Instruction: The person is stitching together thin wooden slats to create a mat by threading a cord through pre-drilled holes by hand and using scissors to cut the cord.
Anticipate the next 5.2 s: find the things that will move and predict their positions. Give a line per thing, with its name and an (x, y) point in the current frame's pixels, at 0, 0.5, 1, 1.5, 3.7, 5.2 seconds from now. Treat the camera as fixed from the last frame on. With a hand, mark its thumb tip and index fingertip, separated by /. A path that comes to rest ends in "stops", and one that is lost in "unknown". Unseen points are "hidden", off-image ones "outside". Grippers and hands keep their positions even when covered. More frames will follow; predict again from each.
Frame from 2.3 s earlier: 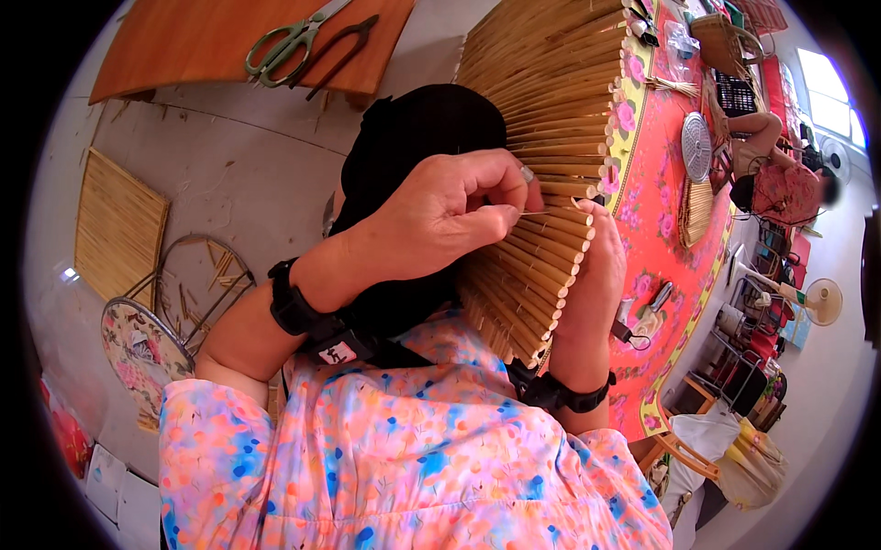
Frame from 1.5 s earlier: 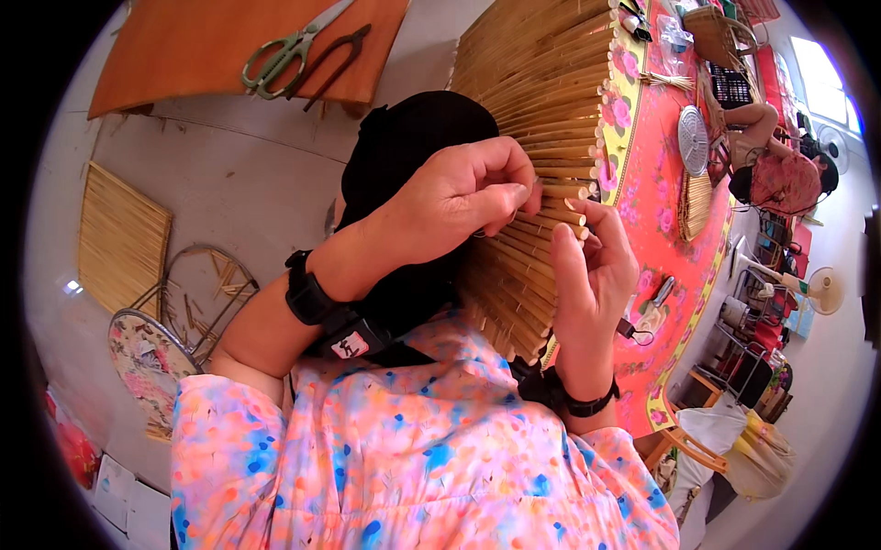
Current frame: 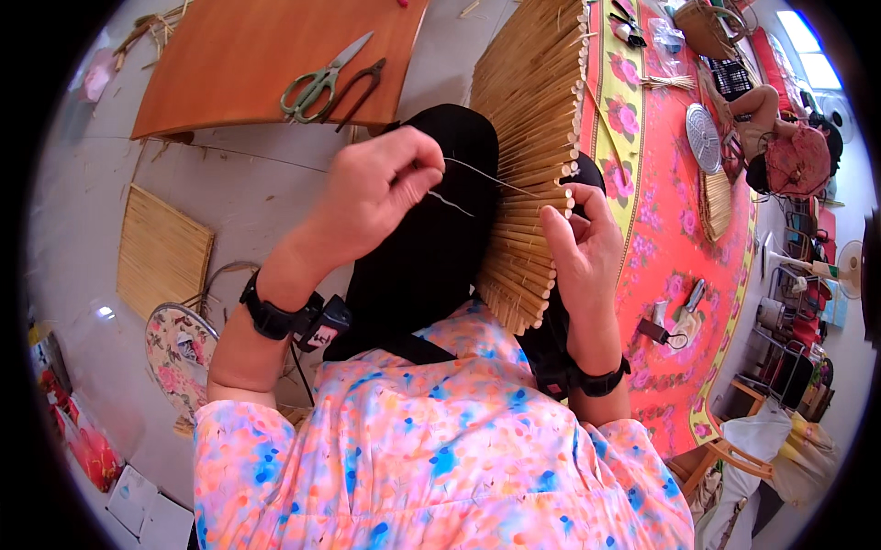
two-layer wooden slat mat: (533, 148) (545, 136) (558, 149) (564, 152) (553, 133) (554, 145)
thin white cord with needle: (468, 168) (542, 197) (544, 194) (551, 198) (509, 210) (567, 207)
left hand: (431, 165)/(424, 174) (520, 197)/(515, 192) (536, 241)/(534, 232) (542, 237)/(542, 225) (444, 200)/(501, 108) (523, 220)/(532, 214)
right hand: (543, 210)/(558, 199) (567, 223)/(577, 190) (569, 249)/(573, 223) (585, 229)/(587, 232) (539, 226)/(551, 213) (577, 231)/(580, 229)

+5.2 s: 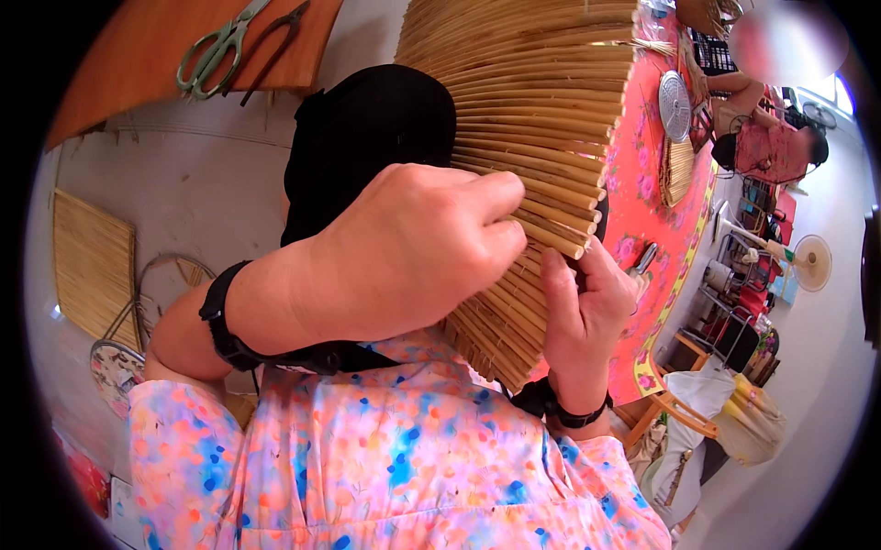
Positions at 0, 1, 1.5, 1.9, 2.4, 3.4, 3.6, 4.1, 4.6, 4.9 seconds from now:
two-layer wooden slat mat: (530, 131) (514, 113) (517, 103) (518, 102) (521, 107) (523, 108) (532, 100) (455, 67) (514, 120) (747, 139)
thin white cord with needle: (544, 231) (473, 221) (462, 214) (471, 211) (507, 187) (572, 199) (604, 216) (571, 424) stops
left hand: (482, 243)/(495, 237) (392, 203)/(412, 195) (391, 207)/(411, 200) (405, 200)/(426, 198) (434, 196)/(441, 192) (441, 180)/(464, 152) (452, 182)/(462, 152) (466, 10)/(455, 3) unknown
right hand: (548, 251)/(552, 245) (483, 292)/(508, 219) (476, 290)/(496, 226) (475, 289)/(499, 227) (469, 291)/(500, 229) (458, 280)/(496, 205) (456, 274)/(492, 200) (437, 238)/(447, 172) (569, 287)/(591, 239) (717, 419)/(732, 310)

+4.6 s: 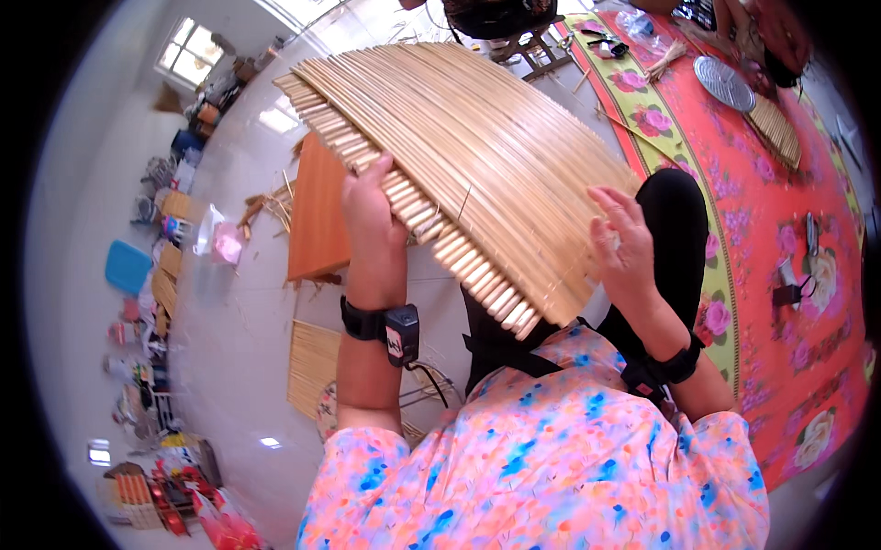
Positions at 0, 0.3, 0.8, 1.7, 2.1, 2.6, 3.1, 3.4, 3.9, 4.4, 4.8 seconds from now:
two-layer wooden slat mat: (482, 165) (472, 123) (544, 196) (548, 181) (559, 194) (570, 191) (566, 190) (586, 165) (685, 120) (567, 133) (545, 122)
left hand: (381, 149)/(384, 137) (401, 98)/(416, 94) (463, 192)/(471, 181) (470, 175)/(479, 177) (522, 248)/(528, 236) (531, 273)/(545, 268) (479, 306)/(492, 253) (527, 254)/(549, 220) (621, 245)/(634, 202) (604, 270)/(576, 217) (609, 279)/(563, 213)
right hand: (595, 220)/(593, 191) (724, 180)/(662, 128) (760, 246)/(694, 162) (637, 269)/(646, 226) (647, 264)/(622, 258) (632, 265)/(626, 256) (650, 258)/(657, 240) (718, 240)/(715, 223) (792, 157)/(793, 132) (582, 79)/(582, 69) (586, 144)/(596, 93)

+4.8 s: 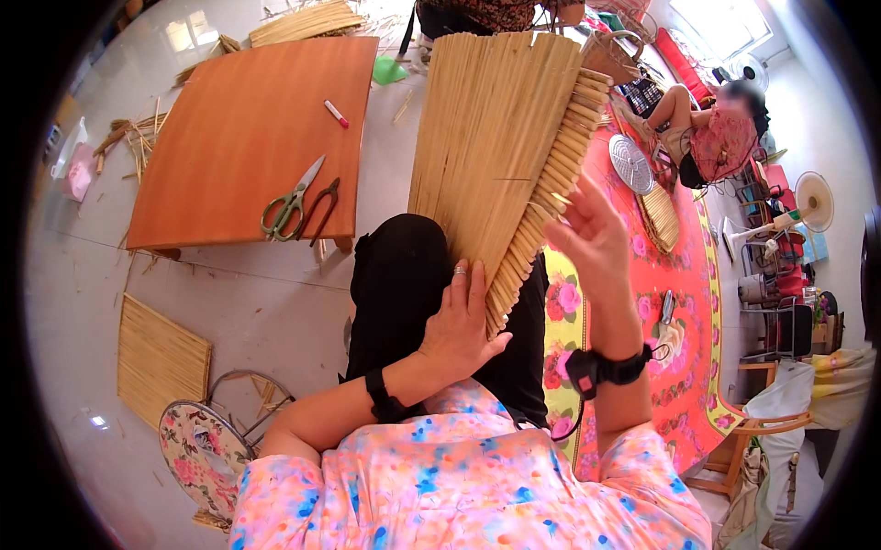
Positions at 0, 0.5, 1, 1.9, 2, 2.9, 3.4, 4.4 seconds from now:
two-layer wooden slat mat: (493, 165) (499, 167) (505, 146) (495, 131) (491, 134) (507, 138) (501, 144) (501, 144)
thin white cord with needle: (540, 197) (540, 197) (542, 191) (476, 204) (468, 210) (462, 196) (514, 238) (604, 329)
left hand: (504, 339)/(475, 265) (469, 264)/(472, 228) (525, 186)/(528, 180) (462, 177)/(474, 185) (443, 174)/(454, 181) (414, 171)/(427, 167) (368, 190)/(356, 159) (571, 343)/(604, 323)
right hand: (548, 219)/(572, 168) (594, 208)/(624, 179) (531, 202)/(542, 185) (482, 214)/(540, 165) (482, 232)/(547, 174) (468, 223)/(465, 211) (524, 249)/(519, 255) (605, 338)/(611, 329)

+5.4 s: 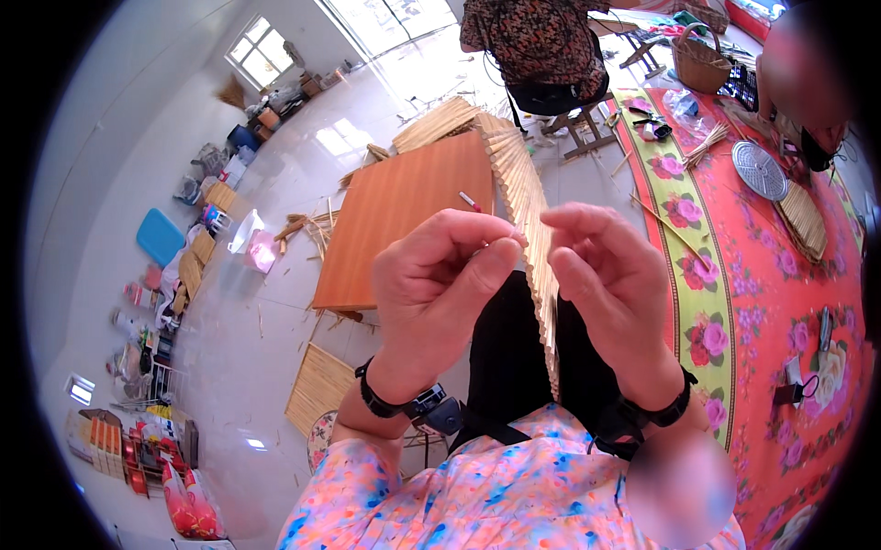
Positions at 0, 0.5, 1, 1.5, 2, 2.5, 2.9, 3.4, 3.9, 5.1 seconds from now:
two-layer wooden slat mat: (523, 199) (523, 199) (527, 217) (527, 216) (513, 217) (494, 227) (495, 227) stops
thin white cord with needle: (504, 245) (545, 243) (494, 244) (503, 192) (483, 228) hidden hidden hidden hidden hidden
left hand: (503, 245)/(506, 228) (543, 249)/(533, 249) (492, 186)/(487, 188) (507, 166)/(502, 166) (478, 210)/(473, 212) (475, 279)/(475, 274) (471, 273)/(472, 273) (467, 270)/(465, 270) stops
right hand: (549, 254)/(547, 220) (548, 234)/(548, 238) (535, 271)/(558, 236) (518, 295)/(523, 241) (489, 314)/(498, 255) (484, 324)/(484, 264) (482, 322)/(483, 264) (481, 323)/(478, 265) stops

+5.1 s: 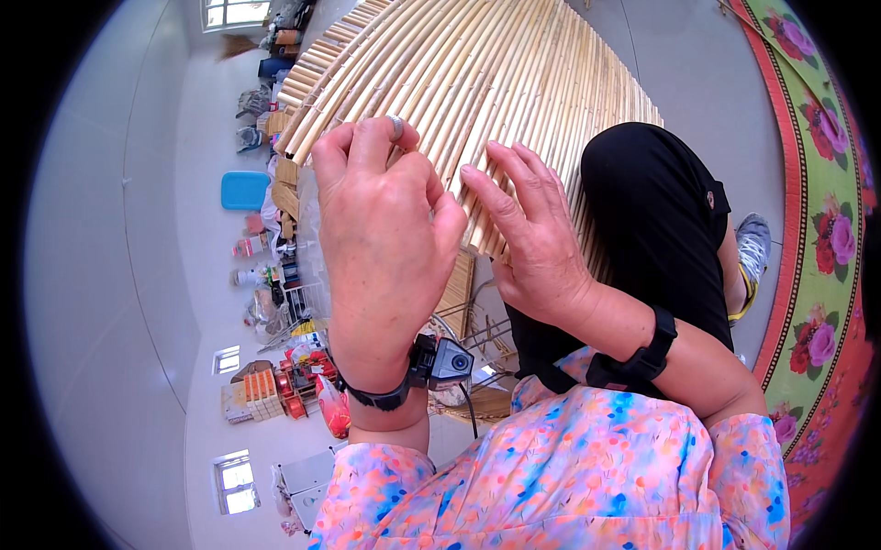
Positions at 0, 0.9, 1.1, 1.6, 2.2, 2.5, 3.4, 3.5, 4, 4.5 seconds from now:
thin white cord with needle: hidden hidden hidden hidden (451, 186) (453, 221) (487, 209) (474, 207) (454, 187) (465, 188)
left hand: (434, 194)/(426, 195) (430, 193)/(423, 193) (433, 192)/(423, 192) (435, 191)/(424, 189) (441, 198)/(431, 188) (450, 234)/(436, 226) (482, 231)/(476, 223) (477, 231)/(469, 221) (437, 191)/(429, 189) (438, 187)/(434, 190)

